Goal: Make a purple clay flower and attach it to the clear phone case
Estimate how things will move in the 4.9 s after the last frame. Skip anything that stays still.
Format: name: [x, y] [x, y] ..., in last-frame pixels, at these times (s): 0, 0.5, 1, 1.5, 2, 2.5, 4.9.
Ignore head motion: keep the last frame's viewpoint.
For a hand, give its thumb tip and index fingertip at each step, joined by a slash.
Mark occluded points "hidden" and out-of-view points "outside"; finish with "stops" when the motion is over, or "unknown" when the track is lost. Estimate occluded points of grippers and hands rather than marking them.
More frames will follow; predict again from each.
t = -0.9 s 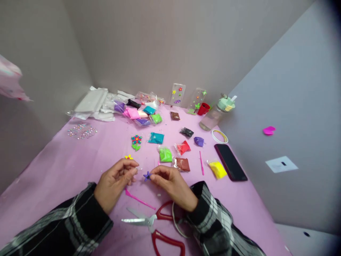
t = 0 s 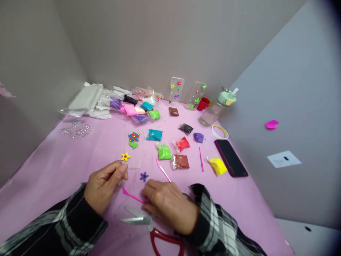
thin white tape roll: [182, 215] [182, 215] [182, 215] [187, 206] [176, 230] [171, 244] hidden
left hand: [126, 165]/[123, 180] [120, 163]/[125, 166] [112, 157]/[115, 158] [135, 238]/[137, 239] [155, 242]/[157, 233] [147, 246]/[153, 248] unknown
right hand: [143, 207]/[147, 201] [175, 165]/[168, 167] [214, 156]/[212, 165] [188, 233]/[183, 230] outside outside outside

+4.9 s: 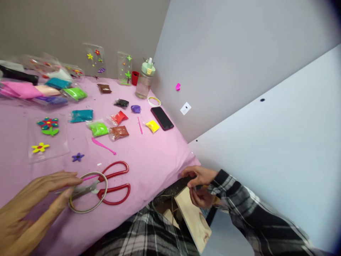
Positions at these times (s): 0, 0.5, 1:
flat teal piece: hidden [190, 181] [158, 156]
right hand: [190, 192]/[183, 181] [189, 181]/[190, 184] [158, 156]/[159, 157]

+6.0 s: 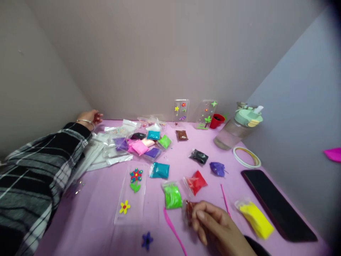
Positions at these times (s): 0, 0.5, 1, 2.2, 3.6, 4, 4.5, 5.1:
thin white tape roll: hidden outside outside outside outside outside [98, 215] [98, 222]
stack of white plastic packets: [88, 158] [77, 166] [52, 182] stops
left hand: [104, 108]/[106, 111] [95, 108]/[96, 121] [119, 249]/[119, 251] outside outside outside [62, 237]/[61, 240] [64, 249]/[69, 250]
right hand: [195, 210]/[194, 224] outside outside outside unknown

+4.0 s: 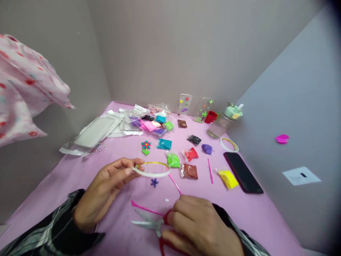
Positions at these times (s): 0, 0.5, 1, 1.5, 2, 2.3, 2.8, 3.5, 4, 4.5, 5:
thin white tape roll: [152, 169] [135, 147] [137, 148] [150, 159] [156, 165] [156, 165] [156, 165] [153, 163] [138, 152] [112, 210] [112, 210]
red-handled scissors: [160, 227] [158, 225] [154, 229] [160, 199] [162, 198] [162, 200] [162, 203] [132, 243] stops
small piece of white tape: hidden hidden hidden hidden hidden hidden hidden [142, 177] [148, 166] hidden hidden
left hand: [133, 167]/[134, 169] [116, 154]/[118, 152] [121, 155]/[123, 157] [134, 165]/[134, 170] [139, 171]/[140, 172] [139, 171]/[140, 173] [137, 172]/[137, 177] [139, 179]/[137, 183] [122, 173]/[124, 173] [114, 185]/[115, 177] [133, 174]/[138, 175]
right hand: [163, 231]/[172, 229] [162, 233]/[162, 229] [164, 245]/[154, 220] [166, 206]/[162, 200] [165, 205]/[163, 198] [165, 207]/[164, 199] [179, 246]/[167, 204] [149, 208]/[148, 202] [148, 166]/[149, 170] [151, 159]/[149, 162] [151, 157]/[150, 161]

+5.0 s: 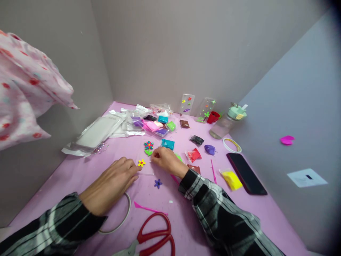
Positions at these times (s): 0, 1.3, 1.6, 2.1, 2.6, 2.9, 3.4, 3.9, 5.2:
clear phone case with teal and yellow flowers: [146, 157] [146, 157] [147, 156] [165, 170] [165, 164] [164, 164] [164, 166] [171, 160] [173, 162]
left hand: [136, 176]/[141, 176] [138, 156]/[138, 153] [145, 151]/[140, 154] [153, 160]/[149, 166] [163, 174]/[157, 153] [163, 173]/[157, 152] [162, 176]/[159, 155] [157, 169]/[152, 151] [158, 173]/[161, 173]
right hand: [154, 158]/[153, 162] [152, 161]/[152, 160] [154, 158]/[155, 159] [166, 176]/[166, 177] [164, 174]/[163, 177] [164, 174]/[164, 178] [163, 179]/[164, 180] [168, 175]/[169, 176] [164, 177]/[164, 179]

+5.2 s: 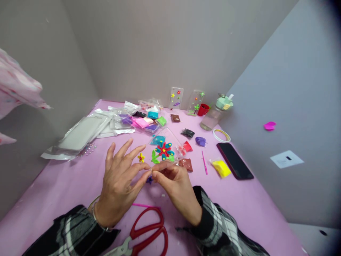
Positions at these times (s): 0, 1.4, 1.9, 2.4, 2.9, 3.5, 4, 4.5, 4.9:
purple clay flower: [150, 179] [150, 179] [150, 179] [149, 179] [152, 173] [151, 169] stops
clear phone case with teal and yellow flowers: [155, 156] [154, 157] [135, 153] [134, 152] [137, 154] [145, 161] stops
left hand: [146, 169]/[149, 169] [117, 149]/[122, 139] [129, 156]/[131, 158] [128, 154]/[133, 151] [132, 157]/[136, 155] [140, 165]/[145, 161] [140, 165]/[145, 162] [140, 165]/[145, 165] [141, 166]/[146, 165]
right hand: [152, 172]/[151, 174] [157, 168]/[157, 169] [155, 170]/[153, 172] [152, 184]/[147, 180] [151, 176]/[153, 170] [153, 172]/[151, 164] [153, 171]/[150, 167] [159, 163]/[161, 162] [154, 168]/[155, 170]

